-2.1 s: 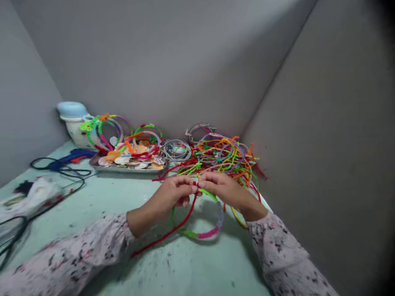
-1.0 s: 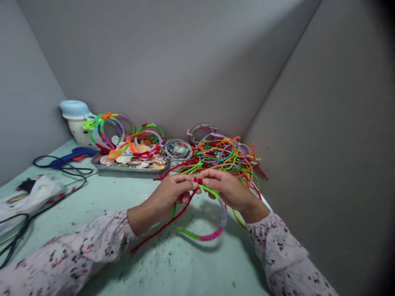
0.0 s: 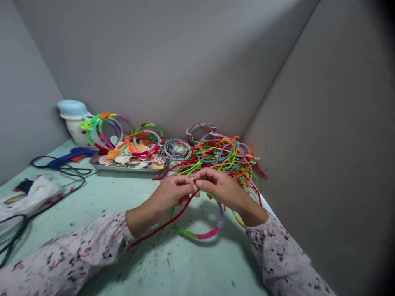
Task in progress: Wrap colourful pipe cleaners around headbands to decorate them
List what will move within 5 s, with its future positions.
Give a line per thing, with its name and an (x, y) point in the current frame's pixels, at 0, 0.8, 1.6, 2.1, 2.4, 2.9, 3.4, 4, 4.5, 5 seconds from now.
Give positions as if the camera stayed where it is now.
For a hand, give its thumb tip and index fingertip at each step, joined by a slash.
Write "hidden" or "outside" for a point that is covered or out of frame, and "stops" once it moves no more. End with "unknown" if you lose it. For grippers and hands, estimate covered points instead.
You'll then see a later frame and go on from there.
multicoloured fuzzy headband: (217, 229) (199, 214) (196, 219) (198, 218) (200, 217) (207, 217) (214, 219) (220, 221) (219, 221) (221, 217)
red pipe cleaner: (171, 221) (164, 216) (204, 212) (217, 159) (208, 155) (203, 160) (205, 170) (193, 175) (190, 192) (191, 199)
left hand: (199, 187)/(197, 193) (188, 180)/(185, 180) (188, 182)/(186, 186) (189, 183)/(187, 187) (188, 183)/(187, 187) (191, 183)/(187, 185) (194, 183)/(189, 187) (196, 180)/(189, 183) (194, 178)/(189, 181) (195, 177)/(194, 178)
right hand: (198, 183)/(195, 181) (195, 189)/(188, 186) (192, 189)/(189, 185) (195, 184)/(193, 184) (194, 179)/(196, 187) (195, 179)/(198, 186) (208, 172)/(207, 167) (201, 181)/(197, 179) (192, 188)/(192, 192) (195, 185)/(195, 186)

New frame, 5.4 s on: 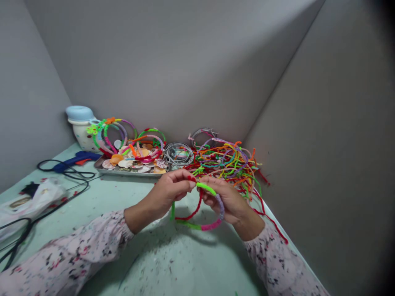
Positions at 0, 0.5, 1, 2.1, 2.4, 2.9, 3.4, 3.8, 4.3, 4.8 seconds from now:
multicoloured fuzzy headband: (219, 221) (218, 229) (212, 232) (214, 232) (214, 229) (211, 229) (212, 228) (208, 229) (209, 228) (206, 228)
red pipe cleaner: (196, 211) (198, 213) (202, 213) (199, 214) (187, 212) (193, 218) (186, 213) (186, 215) (188, 215) (191, 218)
left hand: (195, 185)/(194, 184) (196, 189)/(193, 188) (195, 192)/(191, 191) (197, 191)/(194, 191) (198, 191)/(193, 192) (197, 193)/(193, 192) (195, 191)/(191, 190) (196, 193)/(194, 194) (196, 194)/(195, 201) (196, 196)/(193, 204)
right hand: (201, 184)/(200, 185) (202, 181)/(199, 183) (198, 184)/(200, 182) (198, 184)/(202, 183) (199, 183)/(198, 178) (200, 186)/(199, 193) (198, 185)/(196, 190) (196, 187)/(194, 193) (198, 187)/(198, 192) (197, 189)/(198, 197)

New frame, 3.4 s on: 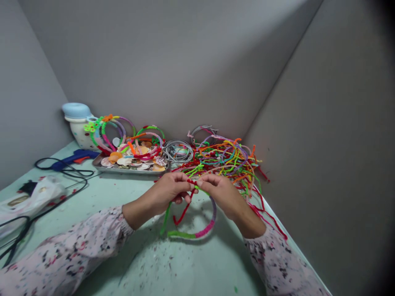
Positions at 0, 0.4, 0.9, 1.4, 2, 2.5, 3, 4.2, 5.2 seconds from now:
multicoloured fuzzy headband: (212, 224) (208, 224) (209, 224) (205, 224) (207, 224) (207, 226) (206, 213) (200, 218) (204, 217)
red pipe cleaner: (186, 210) (186, 211) (188, 211) (191, 215) (192, 215) (189, 212) (191, 205) (189, 203) (218, 176)
left hand: (195, 188)/(191, 187) (195, 190)/(194, 190) (196, 190)/(195, 197) (195, 193)/(193, 201) (194, 196)/(194, 203) (196, 192)/(190, 200) (191, 182)/(192, 187) (192, 185)/(188, 192) (194, 186)/(190, 192)
right hand: (197, 182)/(196, 187) (196, 184)/(194, 190) (198, 184)/(198, 189) (196, 186)/(198, 193) (193, 187)/(194, 189) (194, 181)/(193, 186) (200, 178)/(196, 181) (198, 190)/(194, 186) (197, 185)/(196, 187)

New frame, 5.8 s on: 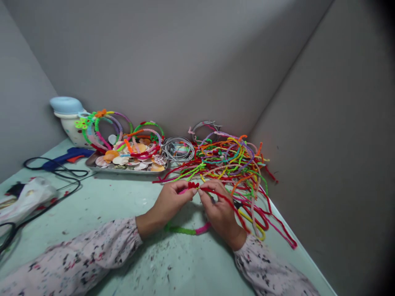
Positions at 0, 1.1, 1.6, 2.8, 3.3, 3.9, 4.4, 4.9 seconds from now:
multicoloured fuzzy headband: (207, 227) (213, 224) (213, 226) (217, 230) (215, 230) stops
red pipe cleaner: (222, 197) (201, 185) (198, 187) (195, 200) (192, 206) stops
left hand: (197, 190)/(193, 196) (199, 193)/(197, 197) (199, 194)/(200, 195) (198, 189)/(200, 190) (199, 190)/(199, 193) (198, 189)/(195, 194) (197, 188)/(197, 190) (196, 188)/(197, 191)

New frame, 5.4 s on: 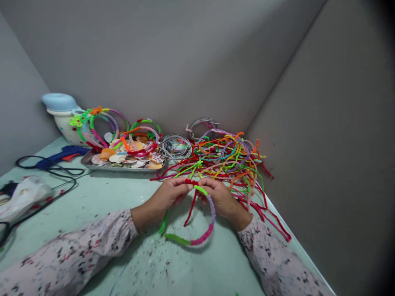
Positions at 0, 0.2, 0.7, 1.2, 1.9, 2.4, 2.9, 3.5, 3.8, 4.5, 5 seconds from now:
red pipe cleaner: (193, 204) (193, 204) (187, 204) stops
left hand: (193, 187)/(194, 191) (193, 187)/(194, 192) (194, 189)/(194, 191) (195, 190)/(197, 191) (195, 192)/(198, 194) (195, 191)/(197, 194) (195, 192)/(198, 195) (196, 191)/(195, 196) (197, 194)/(195, 199) (196, 191)/(193, 196) (195, 190)/(192, 196)

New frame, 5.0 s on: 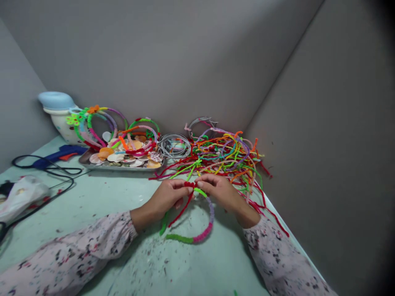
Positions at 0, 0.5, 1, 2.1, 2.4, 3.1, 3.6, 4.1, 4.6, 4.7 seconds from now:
right hand: (198, 184)/(195, 185) (199, 186)/(195, 190) (198, 185)/(197, 188) (196, 190)/(194, 187) (197, 189)/(194, 184) (198, 191)/(192, 188) (198, 182)/(194, 185) (189, 195)/(190, 197) stops

